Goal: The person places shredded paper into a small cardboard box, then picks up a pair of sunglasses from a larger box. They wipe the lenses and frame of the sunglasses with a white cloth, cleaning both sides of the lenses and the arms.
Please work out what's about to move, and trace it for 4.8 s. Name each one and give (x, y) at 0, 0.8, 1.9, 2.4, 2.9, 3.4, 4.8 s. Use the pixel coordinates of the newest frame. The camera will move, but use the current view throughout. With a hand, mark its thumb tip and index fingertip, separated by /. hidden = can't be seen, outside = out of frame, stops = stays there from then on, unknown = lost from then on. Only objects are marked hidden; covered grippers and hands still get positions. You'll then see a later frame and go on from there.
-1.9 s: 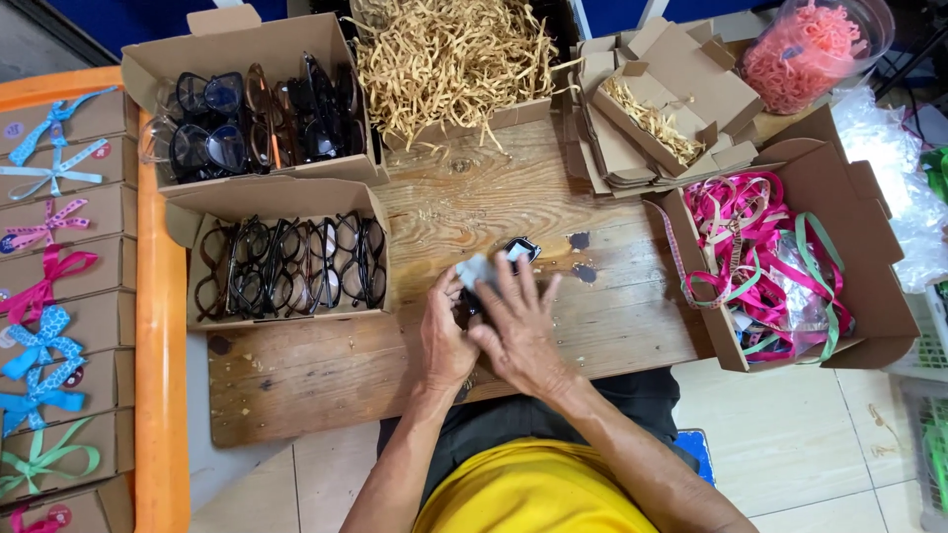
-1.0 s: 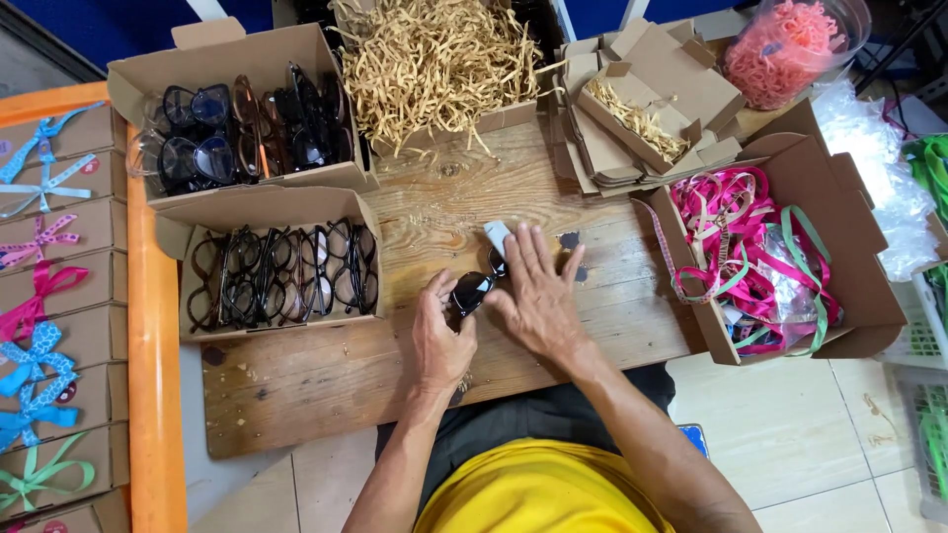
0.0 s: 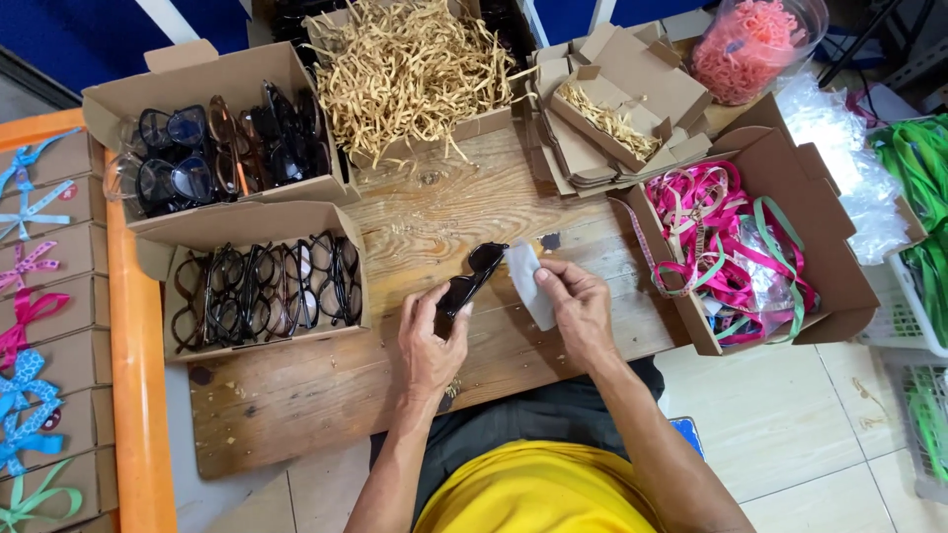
black sunglasses: (472, 278) (473, 287) (467, 315) (451, 304) (437, 294) (437, 301) (438, 310)
white cleaning cloth: (529, 283) (551, 258) (473, 285) (458, 302) (448, 312) (442, 330) (434, 269)
left hand: (466, 306)/(448, 283) (452, 313)/(433, 281) (455, 280)/(459, 267) (425, 276)/(428, 266) (408, 277)/(412, 268) (409, 275)/(414, 267) (427, 271)/(430, 263)
right hand: (538, 271)/(532, 266) (551, 266)/(551, 268) (472, 268)/(466, 259) (463, 281)/(463, 268) (447, 301)/(449, 294) (443, 313)/(440, 309) (437, 291)/(448, 284)

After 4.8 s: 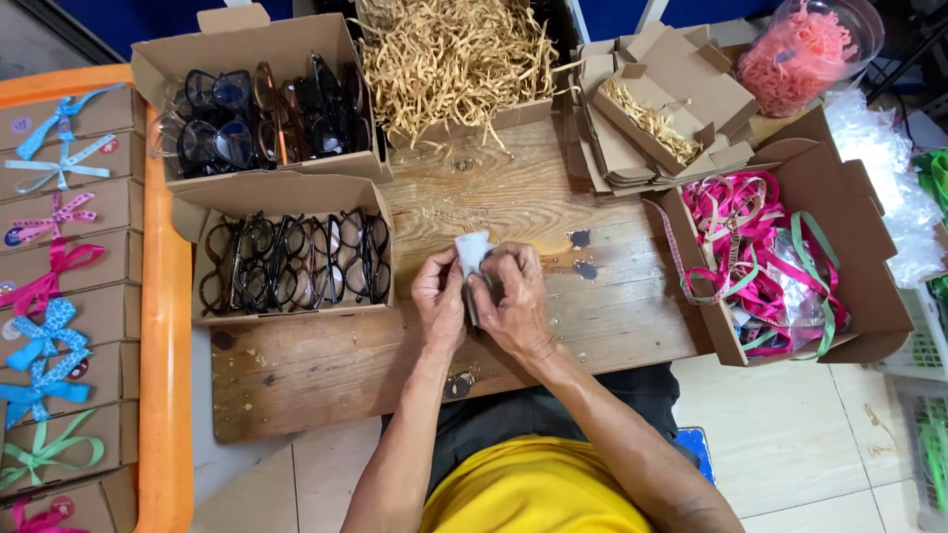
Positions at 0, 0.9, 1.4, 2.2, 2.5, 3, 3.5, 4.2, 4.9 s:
black sunglasses: (470, 296) (476, 307) (473, 299) (465, 290) (476, 310) (478, 308) (476, 310) (490, 313) (476, 295)
white cleaning cloth: (472, 255) (483, 271) (487, 296) (480, 352) (486, 271) (486, 264) (485, 274) (495, 283) (470, 319)
left hand: (463, 257)/(465, 249) (472, 267)/(472, 251) (478, 263)/(468, 248) (460, 260)/(451, 248) (478, 264)/(475, 256) (484, 268)/(483, 260) (477, 265)/(479, 257) (484, 268)/(489, 262) (460, 258)/(460, 257)
right hand: (473, 277)/(486, 271) (485, 274)/(498, 258) (475, 291)/(495, 280) (476, 347)/(486, 343) (480, 272)/(500, 257) (491, 249)/(488, 250) (497, 264)/(497, 258) (512, 265)/(508, 274) (482, 307)/(480, 310)

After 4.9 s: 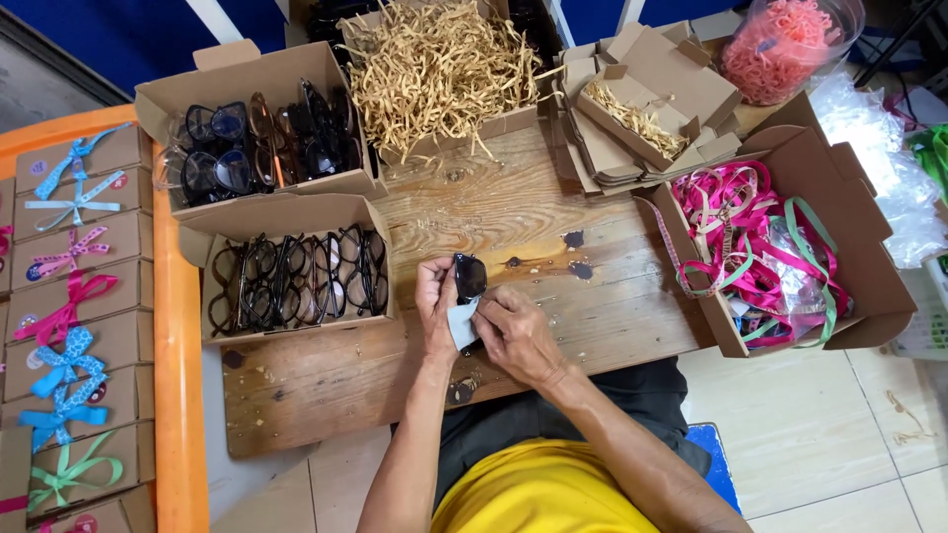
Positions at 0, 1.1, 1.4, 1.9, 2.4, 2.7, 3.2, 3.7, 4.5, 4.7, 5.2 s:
black sunglasses: (470, 299) (451, 290) (483, 310) (493, 314) (495, 315) (495, 314) (497, 315) (481, 300) stops
white cleaning cloth: (464, 323) (463, 320) (498, 282) (492, 282) (495, 280) (492, 275) (498, 283) (491, 304) (487, 312) stops
left hand: (452, 264)/(452, 263) (428, 265)/(429, 263) (474, 268)/(477, 264) (492, 280)/(492, 281) (494, 284)/(492, 286) (493, 284)/(494, 287) (492, 280)/(495, 279) (457, 269)/(460, 267) (466, 265)/(468, 267) stops
right hand: (474, 311)/(473, 313) (471, 325)/(480, 335) (521, 277)/(514, 279) (507, 272)/(503, 266) (504, 269)/(503, 270) (509, 266)/(511, 269) (509, 274)/(510, 277) (491, 304)/(484, 306) (493, 311)/(489, 325) (495, 310)/(494, 323) (492, 316)/(487, 316)

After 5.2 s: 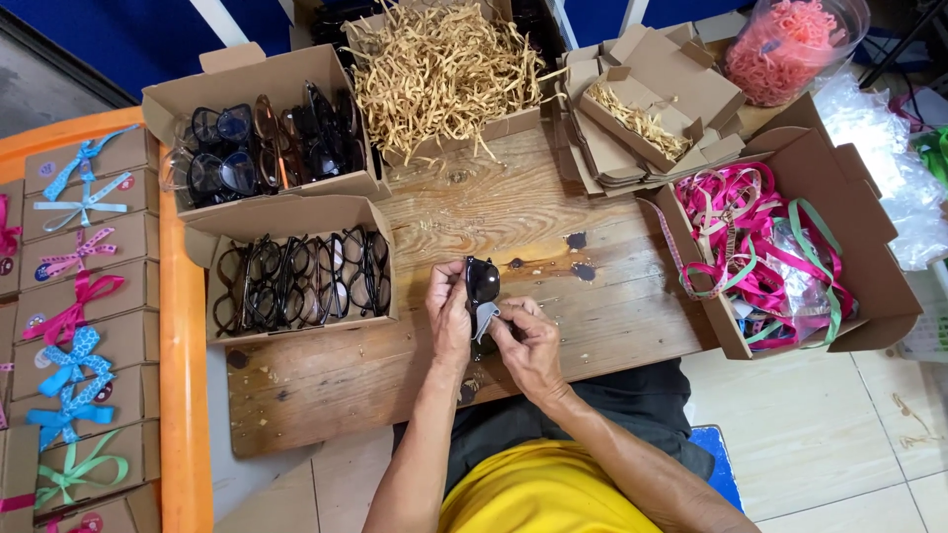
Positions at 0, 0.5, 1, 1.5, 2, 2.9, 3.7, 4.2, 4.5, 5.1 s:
black sunglasses: (480, 302) (481, 303) (476, 305) (459, 292) (468, 296) (471, 295) (479, 305) (472, 305) (476, 311) (473, 304)
white cleaning cloth: (484, 318) (484, 319) (493, 324) (480, 337) (465, 304) (477, 311) (464, 264) (467, 278) (471, 275) (475, 311)
left hand: (468, 266)/(470, 268) (469, 266)/(471, 269) (462, 267)/(466, 268) (431, 266)/(431, 264) (450, 266)/(449, 264) (460, 268)/(457, 266) (463, 266)/(465, 267) (449, 265)/(460, 273) stops
right hand: (494, 318)/(489, 318) (490, 319)/(484, 320) (498, 322)/(490, 321) (485, 342)/(484, 344) (471, 306)/(476, 306) (475, 302)/(485, 299) (470, 251)/(467, 250) (471, 288)/(464, 272) (483, 282)/(474, 271) (490, 310)/(478, 307)

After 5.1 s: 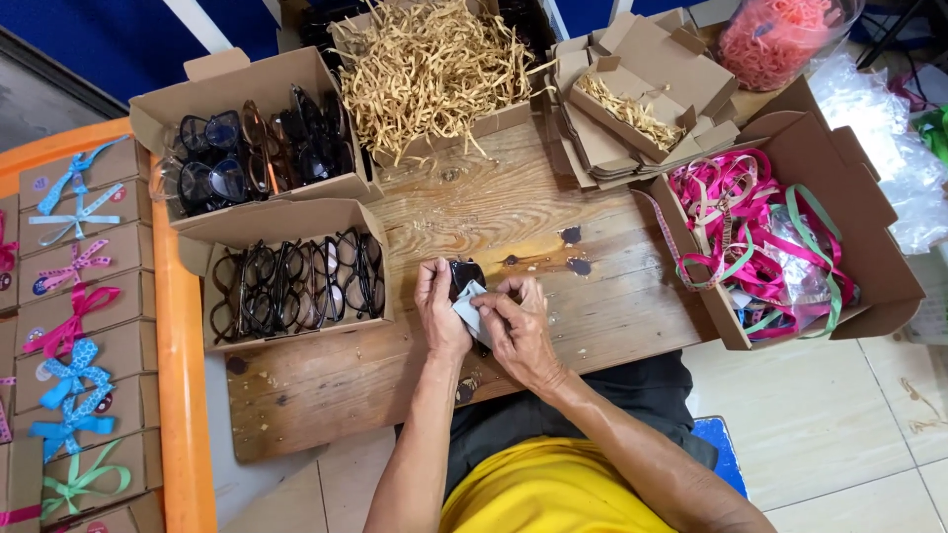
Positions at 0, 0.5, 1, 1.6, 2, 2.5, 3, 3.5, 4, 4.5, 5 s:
black sunglasses: (470, 302) (472, 306) (469, 301) (468, 304) (472, 306) (471, 303) (470, 299) (468, 295) (471, 300) (482, 311) (508, 273)
white cleaning cloth: (471, 309) (466, 273) (477, 322) (476, 334) (478, 335) (498, 334) (480, 308) (471, 308) (474, 301) (495, 290) (522, 263)
left hand: (444, 263)/(453, 273) (447, 259)/(455, 269) (438, 260)/(448, 274) (437, 261)/(447, 273) (439, 263)/(449, 275) (437, 261)/(449, 273) (440, 257)/(452, 271) (438, 257)/(451, 270) (442, 259)/(454, 274) (463, 260)/(471, 264) (517, 293)/(494, 256)
right hand: (487, 308)/(474, 305) (470, 301)/(469, 267) (471, 365)/(478, 321) (481, 356)/(474, 340) (485, 357)/(474, 339) (498, 350)/(493, 340) (466, 379)/(486, 311) (455, 398)/(475, 313) (455, 396)/(476, 312) (479, 278)/(483, 267) (520, 246)/(525, 241)

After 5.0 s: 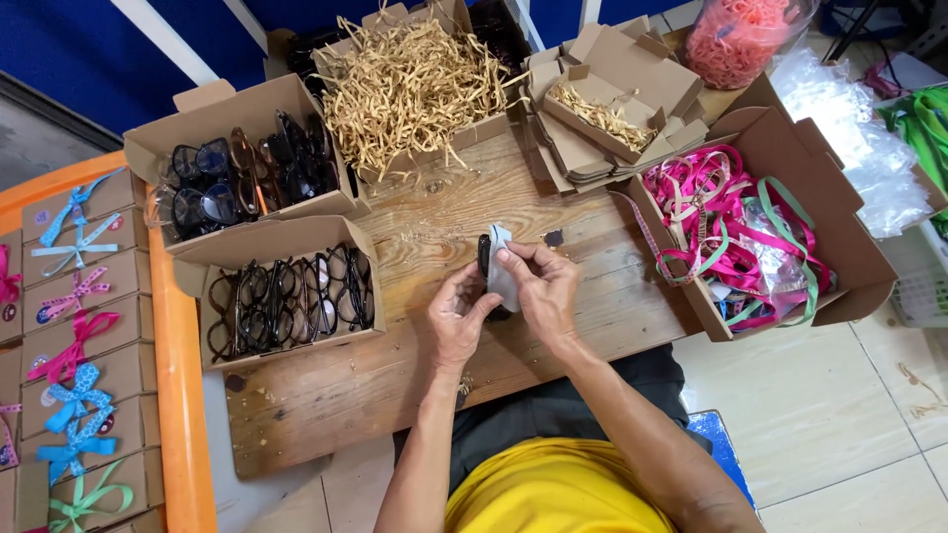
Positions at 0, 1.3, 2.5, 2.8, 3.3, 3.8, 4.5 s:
black sunglasses: (490, 277) (478, 284) (478, 287) (483, 292) (493, 303) stops
white cleaning cloth: (502, 266) (503, 292) (498, 288) (552, 263) (516, 263) (537, 275) (564, 291)
left hand: (501, 296)/(477, 261) (467, 274)/(458, 247) (460, 268)/(475, 254) (475, 273)/(488, 258) (496, 277)/(498, 263) stops
right hand: (499, 250)/(503, 245) (481, 278)/(486, 272) (476, 293)/(490, 302) (535, 240)/(546, 254) (528, 257)/(522, 252) (524, 263)/(522, 266) (574, 295)/(581, 300)

